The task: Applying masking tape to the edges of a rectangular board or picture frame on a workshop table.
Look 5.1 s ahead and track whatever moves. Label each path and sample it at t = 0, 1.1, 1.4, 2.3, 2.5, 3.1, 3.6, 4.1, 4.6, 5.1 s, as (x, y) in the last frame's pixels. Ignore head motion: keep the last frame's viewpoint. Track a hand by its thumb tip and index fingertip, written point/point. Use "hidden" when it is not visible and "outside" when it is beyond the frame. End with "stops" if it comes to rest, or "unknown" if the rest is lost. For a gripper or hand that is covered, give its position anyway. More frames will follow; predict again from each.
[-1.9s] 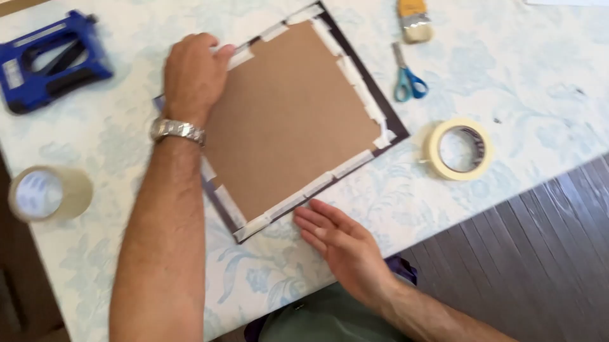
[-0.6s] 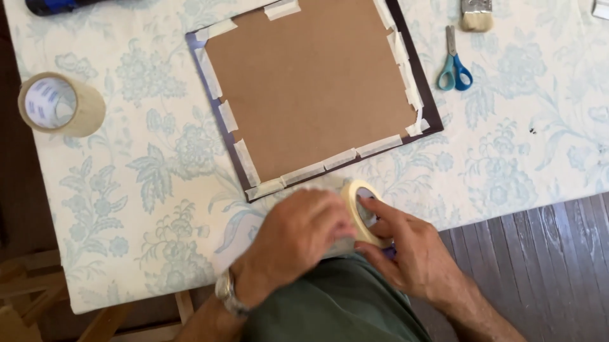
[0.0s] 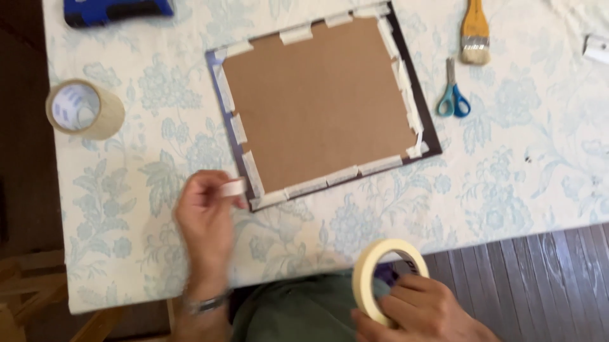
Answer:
cream masking tape roll: (390, 282) (496, 178) stops
short masking tape strip: (231, 188) (404, 178) (412, 167) (413, 175) (413, 174) (417, 147) (414, 147) (417, 145) (401, 151) (410, 154)
left hand: (237, 182)/(229, 184) (399, 177)/(390, 179) (407, 169)/(396, 174) (407, 183)/(399, 171) (407, 181)/(400, 174) (404, 155)/(398, 146) (399, 159)/(396, 150) (398, 155)/(397, 154) (379, 146)/(376, 129) (380, 143)/(379, 133)
right hand: (356, 326)/(359, 316) (402, 195)/(404, 185) (404, 186)/(406, 173) (420, 188)/(412, 174) (415, 184)/(412, 174) (418, 152)/(417, 142) (415, 153)/(418, 140) (416, 151)/(424, 144) (389, 159)/(408, 164) (461, 135)/(477, 144)

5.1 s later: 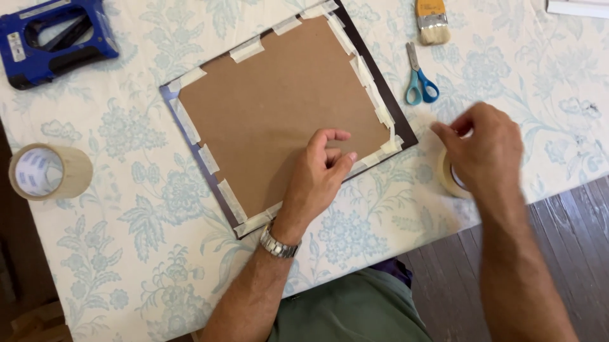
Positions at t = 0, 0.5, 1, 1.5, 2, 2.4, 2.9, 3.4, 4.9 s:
brown board with dark taped border: (288, 116) (288, 116) (290, 122) (304, 126) (317, 129) (374, 120) (324, 83) (246, 138) (246, 138)
cream masking tape roll: (463, 169) (502, 132) (486, 143) (486, 143) (486, 143) (486, 143) (486, 143) (486, 143) (299, 240)
left hand: (351, 155)/(350, 143) (265, 220)/(255, 206) (293, 231)/(286, 225) (281, 219)/(280, 217) (284, 220)/(277, 219) (286, 249)/(275, 261) (256, 223)/(231, 177) (148, 246)/(107, 232) (264, 255)/(255, 237)
right hand: (435, 125)/(453, 132) (471, 152)/(491, 145) (292, 39)/(294, 36) (273, 31)/(296, 36) (310, 40)/(323, 42) (414, 43)/(399, 26) (432, 35)/(431, 22) (438, 133)/(443, 122) (323, 279)/(317, 262)

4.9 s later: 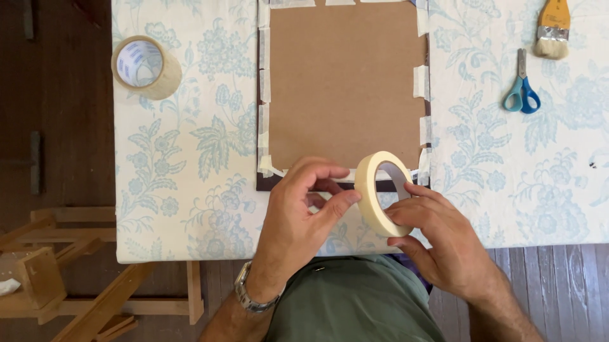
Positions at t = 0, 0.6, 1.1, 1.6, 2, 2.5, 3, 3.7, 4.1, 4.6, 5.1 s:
cream masking tape roll: (384, 194) (390, 200) (392, 215) (389, 213) (407, 218) (422, 219) (430, 222) (440, 228) (430, 240) (431, 243) (449, 235)
masking tape strip: hidden hidden (344, 233) (352, 222) (355, 224) (359, 228) (363, 231) (376, 229) (369, 251) (374, 251) (347, 227)
left hand: (357, 193)/(348, 176) (354, 204)/(353, 204) (339, 235)/(331, 224) (333, 226)/(346, 217) (357, 261)/(342, 199) (347, 238)/(379, 223) (382, 272)/(347, 235) (371, 238)/(370, 237) (382, 261)/(369, 254) (380, 258)/(360, 257) (355, 235)/(361, 244)
right hand: (390, 240)/(390, 222) (375, 249)/(385, 220) (359, 242)/(358, 232) (360, 234)/(354, 210) (378, 233)/(371, 232) (377, 227)/(384, 230) (399, 230)/(400, 250) (389, 231)/(397, 240) (387, 252)/(386, 251) (378, 262)/(380, 236) (407, 257)/(402, 234)

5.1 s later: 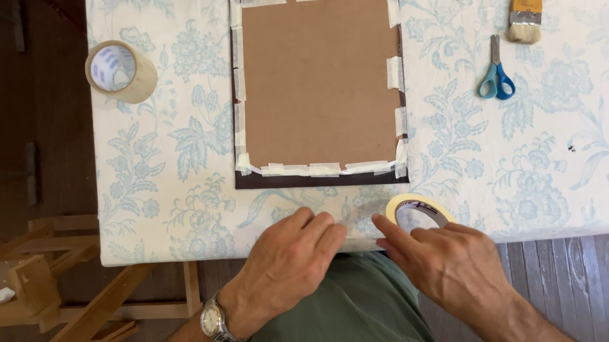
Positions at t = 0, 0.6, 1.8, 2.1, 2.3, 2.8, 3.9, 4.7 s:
cream masking tape roll: (420, 221) (526, 170) (467, 190) stops
masking tape strip: (323, 219) (285, 190) (247, 193) (254, 183) (251, 174) (254, 176) (257, 175) (265, 179)
left hand: (327, 226)/(334, 234) (275, 198)/(284, 187) (235, 196)/(248, 195) (248, 183)/(253, 170) (239, 176)/(247, 162) (244, 174)/(237, 168) (244, 177)/(229, 161) (218, 176)/(239, 156)
right hand: (384, 246)/(378, 223) (476, 197)/(501, 153) (298, 192)/(288, 192) (299, 181)/(295, 162) (296, 175)/(298, 169) (293, 174)/(299, 170) (303, 180)/(325, 165) (380, 157)/(413, 149)

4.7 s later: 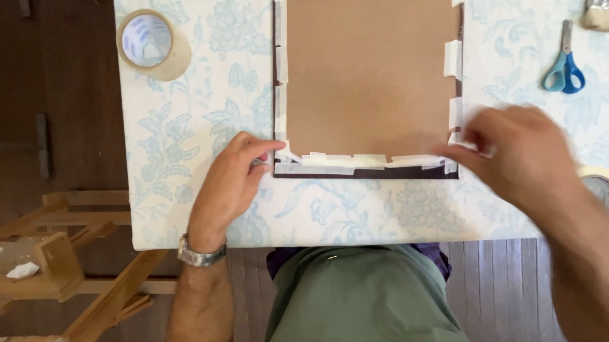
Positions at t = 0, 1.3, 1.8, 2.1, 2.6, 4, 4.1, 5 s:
cream masking tape roll: (598, 186) (430, 205) (473, 210) (501, 222) hidden (573, 193) stops
masking tape strip: hidden hidden (371, 209) (400, 235) hidden (399, 174) (399, 173) (402, 168)
left hand: (262, 165)/(284, 145) (401, 192)/(398, 198) (311, 194)/(308, 198) (406, 277)/(371, 203) (338, 204)/(345, 194) (369, 176)/(367, 160) (370, 173)/(368, 168) (365, 164)/(356, 141)
right hand: (436, 153)/(474, 146) (408, 257)/(426, 218) (442, 224)/(434, 206) (428, 239)/(430, 232) unknown

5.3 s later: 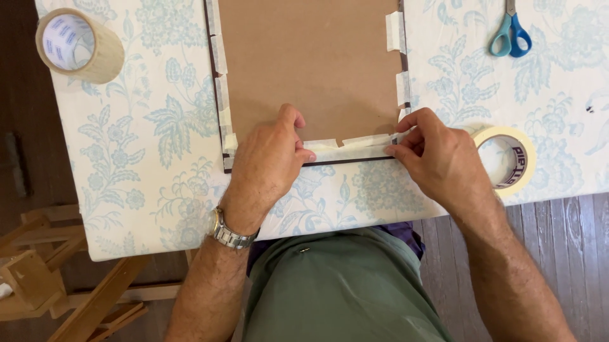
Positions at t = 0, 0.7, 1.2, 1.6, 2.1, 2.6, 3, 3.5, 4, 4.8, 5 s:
cream masking tape roll: (499, 161) (499, 161) (499, 161) (502, 165) (402, 212) (403, 226) (434, 293) (520, 161) stops
masking tape strip: hidden hidden hidden hidden hidden (336, 248) (168, 110) (358, 266) (334, 219) (356, 150) (355, 149)
left hand: (311, 154)/(299, 130) (291, 146)/(286, 139) (285, 147)/(277, 136) (284, 145)/(281, 139) (382, 215)/(371, 210) (300, 252)/(288, 249) (156, 145)/(154, 150) (356, 237)/(346, 230) (319, 214)/(315, 198) (333, 151)/(319, 148) (331, 151)/(318, 145)
right hand: (393, 150)/(403, 133) (380, 156)/(409, 137) (396, 157)/(411, 117) (479, 213)/(490, 182) (389, 261)/(396, 224) (380, 250)/(367, 229) (391, 323)/(405, 314) (378, 281)/(388, 198) (350, 227)/(342, 214) (387, 148)/(392, 143) (386, 148)/(392, 143)

